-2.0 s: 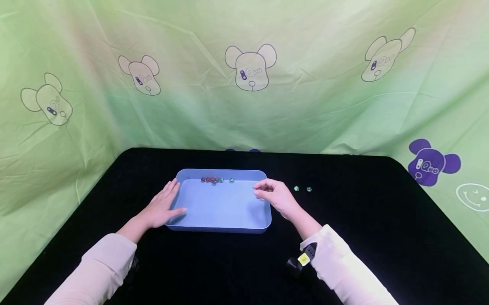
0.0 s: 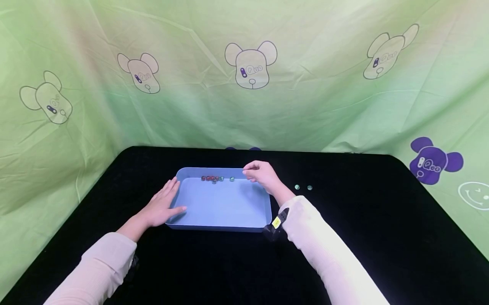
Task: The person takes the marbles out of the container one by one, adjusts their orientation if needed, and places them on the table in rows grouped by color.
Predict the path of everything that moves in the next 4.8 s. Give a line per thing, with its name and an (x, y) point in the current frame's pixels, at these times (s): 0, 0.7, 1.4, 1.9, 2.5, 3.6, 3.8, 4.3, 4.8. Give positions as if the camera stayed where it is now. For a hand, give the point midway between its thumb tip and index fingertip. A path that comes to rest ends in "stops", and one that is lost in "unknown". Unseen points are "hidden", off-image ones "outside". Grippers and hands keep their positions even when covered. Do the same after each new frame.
right hand: (256, 171) (253, 169) (248, 171) (247, 174) (244, 178) (246, 180) (246, 181) (246, 183) (249, 180)

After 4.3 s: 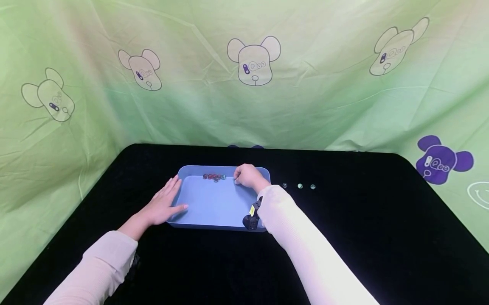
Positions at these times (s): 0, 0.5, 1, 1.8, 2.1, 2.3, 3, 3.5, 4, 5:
green glass marble: (235, 180) (238, 178) (238, 179) (238, 182) (238, 184) (239, 184) (243, 189) (250, 192) (263, 194) (294, 194)
right hand: (248, 181) (252, 179) (251, 178) (250, 182) (251, 184) (252, 184) (255, 190) (263, 193) (275, 194) (307, 194)

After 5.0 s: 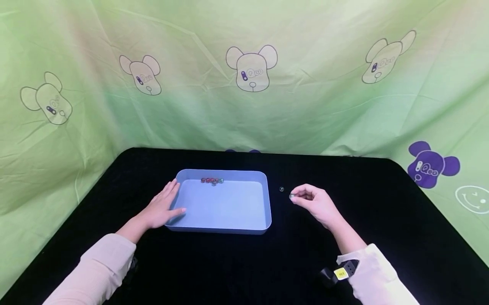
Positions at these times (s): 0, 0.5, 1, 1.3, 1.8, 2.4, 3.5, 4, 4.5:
green glass marble: (291, 197) (307, 197) (320, 197) (323, 194) (325, 191) stops
right hand: (304, 196) (320, 197) (331, 196) (335, 194) (337, 191) (336, 189) (338, 190) (341, 194) (330, 198)

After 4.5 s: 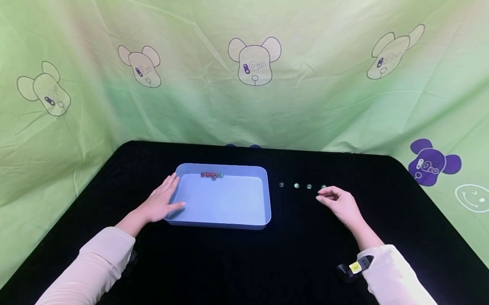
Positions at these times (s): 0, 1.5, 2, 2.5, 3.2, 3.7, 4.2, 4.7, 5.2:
right hand: (330, 195) (280, 197) (266, 189) (254, 177) (244, 168) (243, 167) (239, 169) (236, 174) (234, 175)

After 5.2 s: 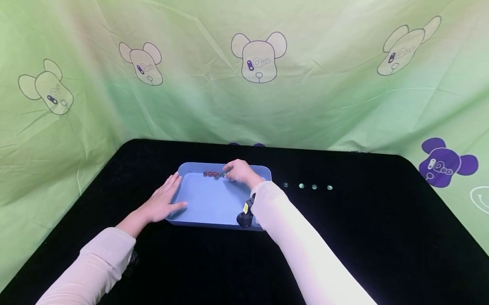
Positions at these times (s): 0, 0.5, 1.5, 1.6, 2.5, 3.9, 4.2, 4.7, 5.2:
green glass marble: (224, 175) (224, 175) (226, 178) (226, 178) (231, 177) (235, 181) (242, 185) (253, 188) (268, 191)
right hand: (238, 174) (236, 175) (240, 180) (240, 180) (244, 177) (248, 181) (254, 184) (265, 187) (281, 190)

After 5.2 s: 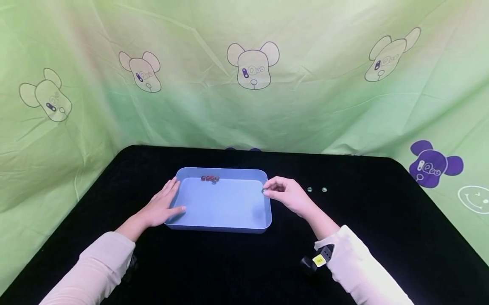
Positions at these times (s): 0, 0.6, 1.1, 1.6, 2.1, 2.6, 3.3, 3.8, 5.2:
green glass marble: (264, 191) (285, 197) (306, 203) (320, 203) (335, 199) (342, 196) (344, 193) stops
right hand: (276, 191) (299, 196) (319, 203) (333, 203) (348, 198) (353, 196) (356, 192) (353, 188) (358, 191)

